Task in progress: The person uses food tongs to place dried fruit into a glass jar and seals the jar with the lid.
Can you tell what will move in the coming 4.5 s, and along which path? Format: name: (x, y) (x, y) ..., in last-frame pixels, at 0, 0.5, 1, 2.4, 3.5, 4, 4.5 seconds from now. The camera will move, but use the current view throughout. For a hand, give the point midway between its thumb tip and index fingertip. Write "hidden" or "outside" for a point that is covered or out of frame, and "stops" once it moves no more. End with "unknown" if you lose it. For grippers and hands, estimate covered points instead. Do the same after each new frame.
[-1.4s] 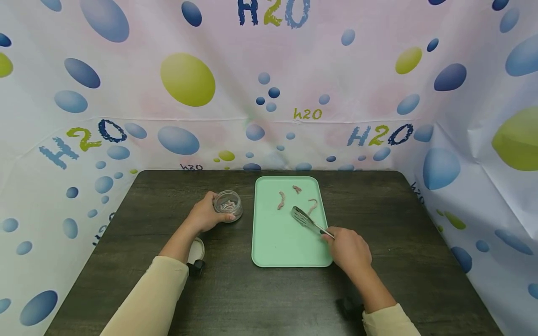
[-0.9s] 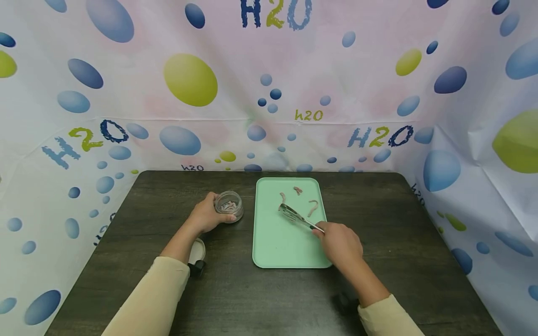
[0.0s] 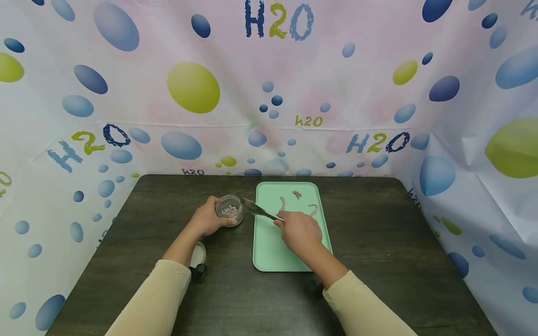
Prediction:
metal food tongs: (268, 215) (252, 208) (251, 210) (291, 216) (315, 211) (315, 206) (316, 206)
right hand: (275, 222) (258, 216) (257, 219) (292, 223) (320, 220) (322, 215) (323, 214)

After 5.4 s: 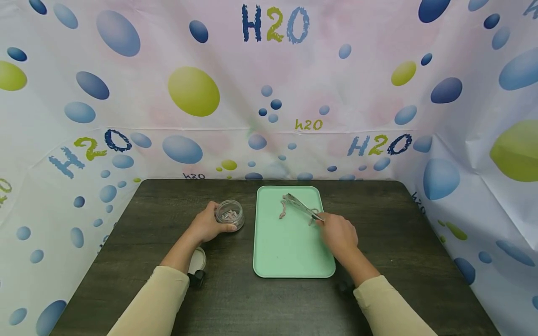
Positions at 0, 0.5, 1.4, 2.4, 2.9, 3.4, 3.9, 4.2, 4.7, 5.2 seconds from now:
metal food tongs: (309, 212) (290, 211) (260, 216) (264, 217) (262, 217) (260, 213) (266, 214) (282, 214) (311, 222) (322, 234)
short reddish dried fruit piece: (287, 197) (265, 197) (234, 204) hidden hidden hidden hidden hidden hidden hidden
right hand: (316, 219) (297, 220) (267, 223) (268, 222) (268, 224) (264, 220) (269, 219) (285, 220) (316, 233) (327, 245)

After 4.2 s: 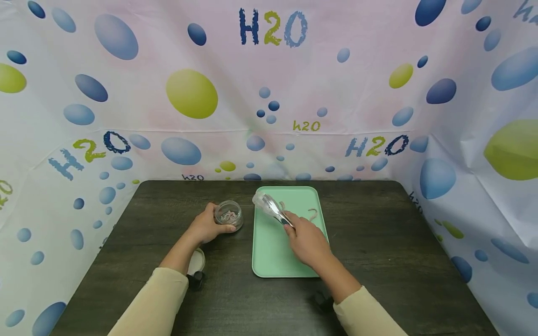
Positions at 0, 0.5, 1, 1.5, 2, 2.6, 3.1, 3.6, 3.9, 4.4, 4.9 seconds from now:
metal food tongs: (280, 215) (309, 223) (320, 234) (320, 235) (325, 232) (324, 229) (307, 223) (284, 214) (269, 214) (254, 216) (253, 216)
hooked pink dried fruit strip: (314, 214) (314, 214) (314, 214) (314, 213) (309, 209) (302, 207) (282, 203) (255, 199) (240, 200) (226, 205) hidden
right hand: (283, 220) (314, 234) (325, 245) (324, 248) (330, 246) (330, 243) (314, 235) (293, 227) (279, 227) (267, 228) (263, 228)

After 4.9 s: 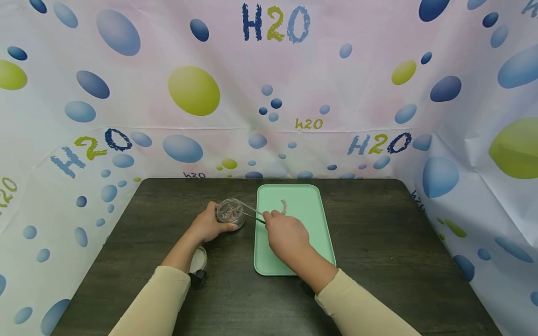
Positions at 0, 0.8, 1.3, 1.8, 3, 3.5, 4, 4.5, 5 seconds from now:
metal food tongs: (255, 214) (275, 206) (290, 206) (296, 221) (301, 220) (290, 215) (272, 212) (256, 211) (249, 213)
wavy pink dried fruit strip: (284, 206) (284, 206) (284, 206) (284, 206) (279, 208) (265, 201) (245, 199) (231, 203) hidden
right hand: (265, 226) (279, 213) (296, 214) (303, 232) (309, 232) (298, 226) (281, 224) (268, 223) (261, 225)

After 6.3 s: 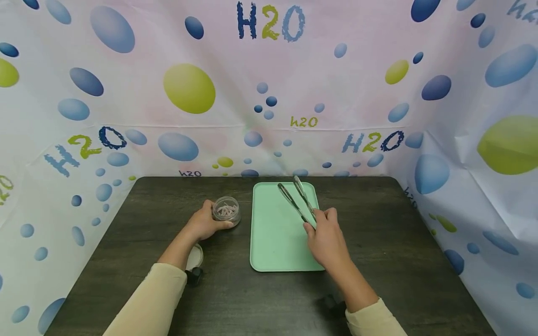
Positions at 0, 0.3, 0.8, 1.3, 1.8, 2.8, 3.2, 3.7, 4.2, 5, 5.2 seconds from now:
metal food tongs: (304, 207) (333, 211) (365, 239) (365, 242) (370, 253) stops
right hand: (309, 217) (338, 222) (367, 245) (370, 250) (358, 239) (289, 215) (263, 211) (240, 214) (230, 215) stops

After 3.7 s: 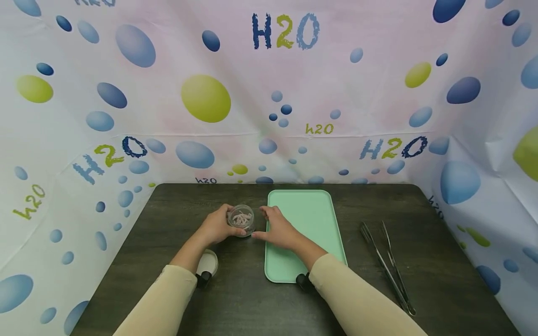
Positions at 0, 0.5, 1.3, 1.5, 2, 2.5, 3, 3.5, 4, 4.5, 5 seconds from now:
glass jar: (241, 220) (242, 220) (241, 220) (241, 220) (242, 221) (243, 221) (243, 220) (244, 222) (246, 229) (260, 235) (271, 240)
white jar lid: (208, 263) (208, 263) (208, 263) (208, 263) (208, 263) (207, 264) (208, 261) (210, 254) (220, 248) (233, 241) (249, 241)
left hand: (239, 221) (239, 222) (240, 222) (238, 222) (225, 247) (209, 265) (208, 263) (211, 255) (217, 243) (230, 234) (244, 233)
right hand: (255, 221) (245, 222) (243, 219) (245, 220) (245, 221) (245, 221) (245, 221) (245, 223) (246, 228) (261, 235) (270, 241)

